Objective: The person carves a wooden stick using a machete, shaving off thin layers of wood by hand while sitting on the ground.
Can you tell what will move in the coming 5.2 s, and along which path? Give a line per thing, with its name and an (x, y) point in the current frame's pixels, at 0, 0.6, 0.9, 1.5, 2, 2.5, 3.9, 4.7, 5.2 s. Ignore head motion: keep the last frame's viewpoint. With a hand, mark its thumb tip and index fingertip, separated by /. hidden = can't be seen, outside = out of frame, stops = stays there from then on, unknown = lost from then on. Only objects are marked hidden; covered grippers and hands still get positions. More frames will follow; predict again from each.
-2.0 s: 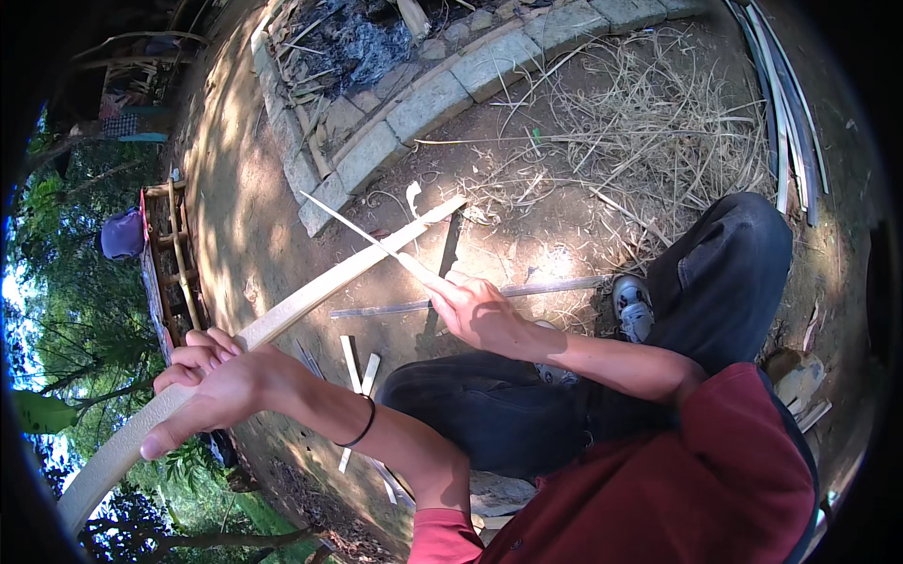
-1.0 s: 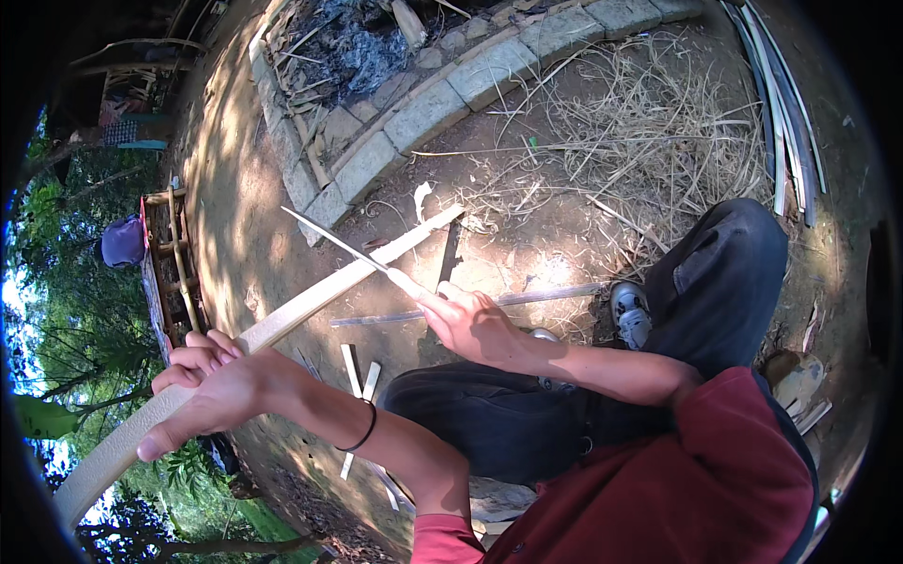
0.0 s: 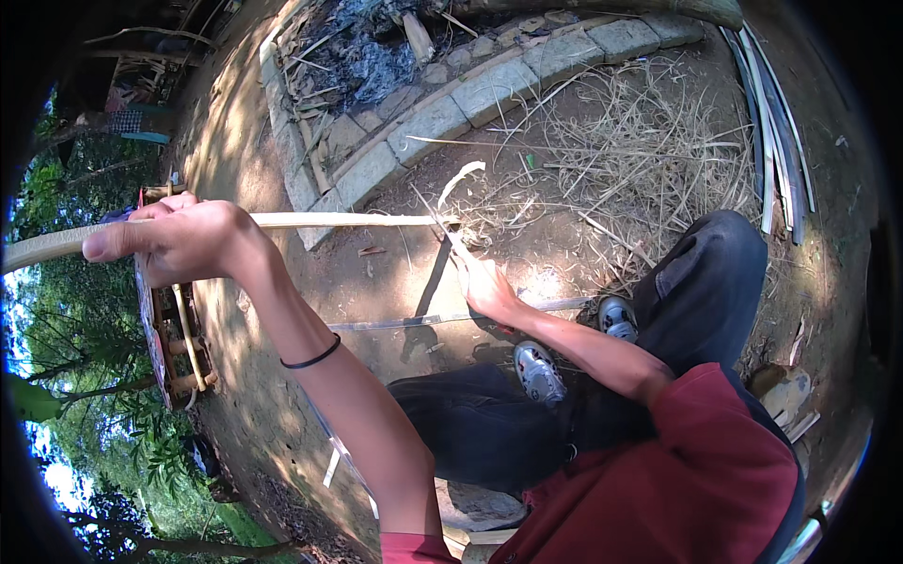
long pale bamboo strip: (271, 220) (274, 196) (272, 195) (260, 203) (246, 209) (260, 310) (290, 331) stops
machete with red handle: (447, 234) (446, 234) (469, 247) (454, 243) (450, 242) (372, 281) (384, 278) stops
left hand: (91, 258)/(164, 232) (93, 182)/(184, 174) (97, 185)/(185, 175) (89, 200)/(176, 191) (91, 235)/(166, 208) (143, 422)/(181, 341) (171, 472)/(193, 400) stops
right hand: (463, 276)/(463, 267) (470, 272)/(465, 247) (486, 274)/(482, 245) (474, 282)/(471, 263) (468, 285)/(465, 253) (416, 332)/(406, 301) (413, 324)/(396, 290) (414, 319)/(398, 284) (413, 322)/(399, 295)

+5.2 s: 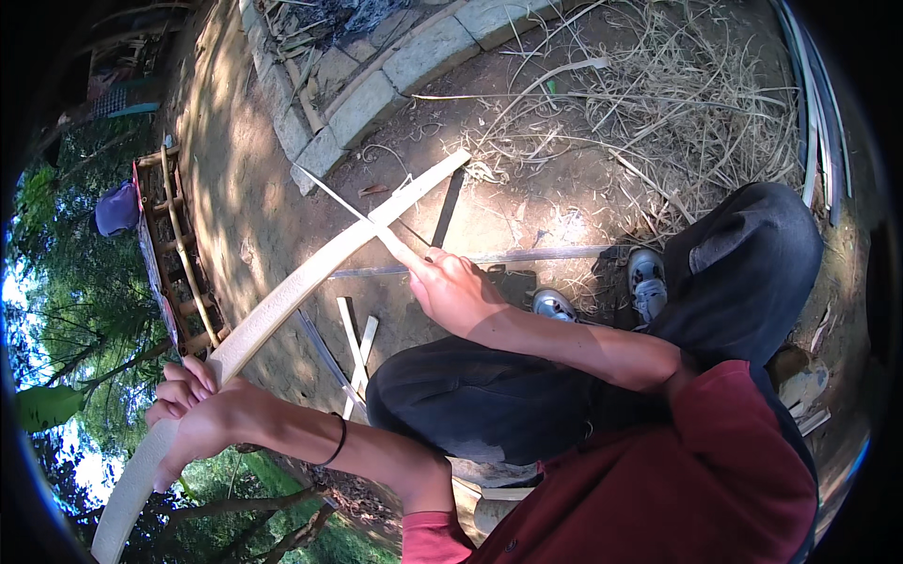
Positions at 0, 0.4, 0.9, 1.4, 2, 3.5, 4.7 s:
long pale bamboo strip: (269, 313) (269, 308) (268, 305) (287, 277) (268, 306) stops
machete with red handle: (381, 231) (371, 232) (393, 210) (442, 183) (369, 225) (371, 220) (401, 202)
left hand: (167, 503)/(174, 414) (163, 502)/(170, 414) (159, 508)/(169, 416) (156, 509)/(166, 399) (165, 518)/(168, 417) stops
right hand: (418, 276)/(401, 245) (417, 274)/(396, 234) (428, 265)/(402, 220) (447, 241)/(436, 209) (412, 273)/(389, 228) (424, 263)/(408, 229) (444, 248)/(446, 247)

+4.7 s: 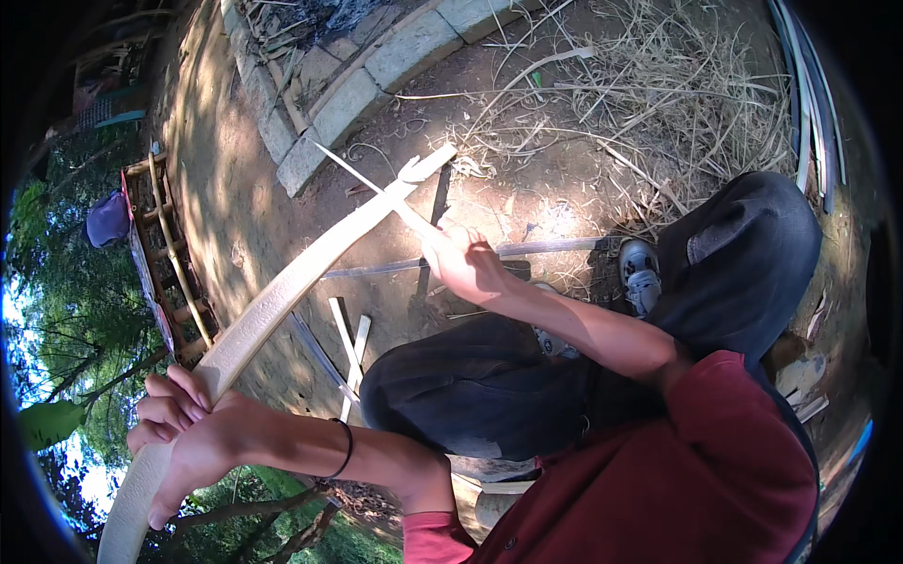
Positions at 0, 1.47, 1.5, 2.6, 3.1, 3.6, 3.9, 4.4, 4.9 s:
long pale bamboo strip: (261, 314) (232, 316) (234, 313) (237, 309) (228, 320) (226, 310) (230, 314) (227, 312) (222, 309)
machete with red handle: (394, 202) (429, 194) (425, 197) (403, 198) (416, 192) (452, 184) (422, 187) (434, 186) (454, 182)
left hand: (161, 523)/(169, 422) (139, 521)/(144, 402) (137, 518)/(143, 397) (142, 526)/(146, 395) (137, 530)/(145, 398) (134, 531)/(142, 392) (139, 536)/(141, 396) (138, 529)/(141, 393) (129, 517)/(140, 387)
right hand: (437, 247)/(439, 246) (457, 239)/(459, 229) (457, 241)/(459, 230) (456, 239)/(470, 242) (465, 234)/(472, 232) (482, 229)/(491, 231) (463, 233)/(473, 232) (475, 230)/(484, 232) (487, 224)/(499, 225)

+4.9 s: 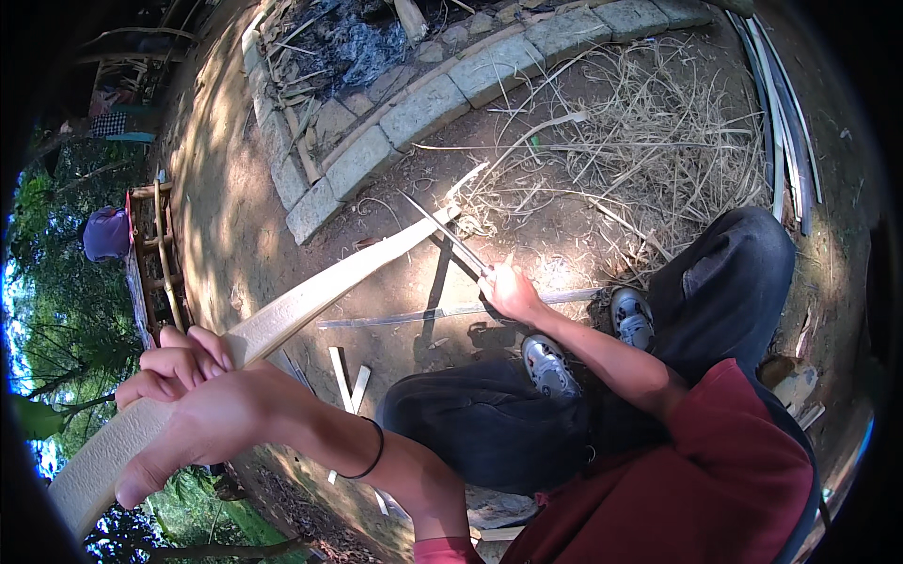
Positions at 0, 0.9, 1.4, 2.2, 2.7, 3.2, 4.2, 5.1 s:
long pale bamboo strip: (268, 327) (234, 307) (246, 327) (283, 357) (280, 366) (282, 359) (283, 354) (273, 360)
machete with red handle: (454, 240) (432, 220) (408, 253) (404, 266) (390, 273) (415, 255) (410, 258) (398, 270)
left hand: (139, 522)/(167, 393) (117, 438)/(150, 346) (143, 467)/(164, 369) (189, 534)/(186, 422) (200, 550)/(188, 442) (198, 556)/(181, 431) (195, 547)/(184, 418) (170, 540)/(173, 433)
right hand: (486, 279)/(496, 280) (457, 260)/(467, 265) (429, 293)/(439, 287) (433, 312)/(428, 291) (433, 320)/(432, 314) (445, 301)/(453, 308) (442, 306)/(448, 312) (435, 305)/(439, 305)

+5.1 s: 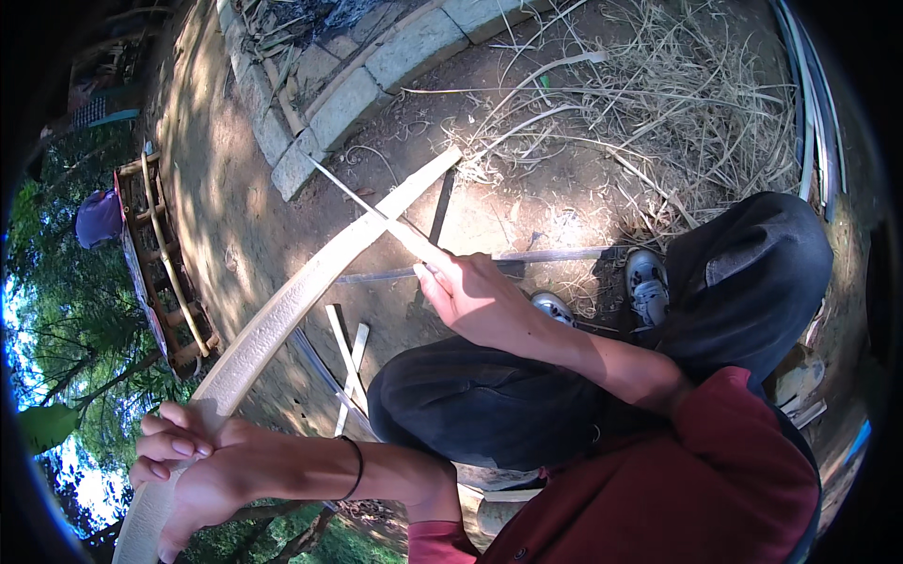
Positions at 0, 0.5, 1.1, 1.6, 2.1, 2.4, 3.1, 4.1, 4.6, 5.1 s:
long pale bamboo strip: (250, 352) (257, 340) (249, 355) (228, 381) (205, 390) (208, 403) (201, 417) (246, 350) (245, 355) (239, 368)
machete with red handle: (394, 226) (406, 212) (434, 185) (412, 194) (432, 187) (458, 177) (452, 177) (470, 177) (485, 180) (443, 209)
left hand: (175, 563)/(156, 452) outside/(160, 445) outside/(158, 458) (169, 559)/(157, 448) (181, 531)/(180, 433) (184, 529)/(186, 430) (183, 530)/(187, 439) (174, 561)/(166, 452) (179, 563)/(168, 453) (172, 538)/(169, 446)
right hand: (437, 267)/(442, 266) (445, 267)/(446, 264) (465, 258)/(457, 248) (470, 250)/(463, 229) (458, 229)/(448, 195) (472, 206)/(464, 168) (478, 209)/(469, 176) (489, 213)/(485, 178) (500, 222)/(497, 188) (468, 255)/(464, 239)

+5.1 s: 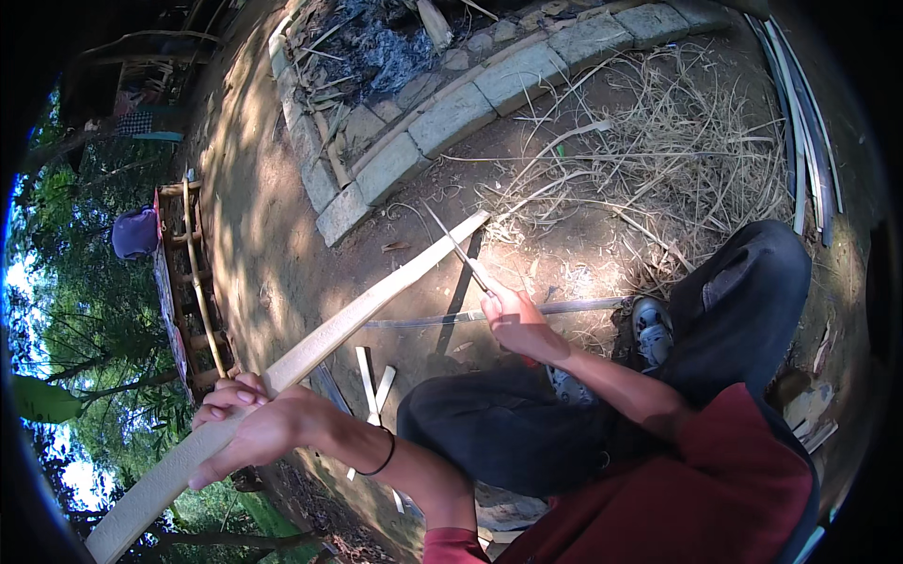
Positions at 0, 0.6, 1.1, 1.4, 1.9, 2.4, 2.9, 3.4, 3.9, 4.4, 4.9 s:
long pale bamboo strip: (299, 361) (307, 362) (313, 362) (307, 367) (316, 350) (316, 350) (316, 347) (317, 345) (314, 349) (305, 363) (288, 356)
machete with red handle: (467, 262) (429, 277) (452, 266) (425, 286) (454, 260) (472, 252) (454, 258) (475, 254) (466, 262) (473, 252) (469, 251)
left hand: (198, 495)/(218, 417) (202, 515)/(225, 429) (195, 532)/(220, 435) (204, 511)/(233, 433) (195, 498)/(228, 427) (195, 504)/(228, 433) unknown
right hand: (487, 302)/(484, 289) (458, 325)/(446, 289) (477, 312)/(468, 282) (466, 319)/(457, 292) (476, 306)/(474, 290) (486, 297)/(486, 284) (480, 302)/(476, 286) (503, 298)/(502, 295) (493, 297)/(489, 290) (505, 283)/(496, 261) (494, 288)/(484, 256)

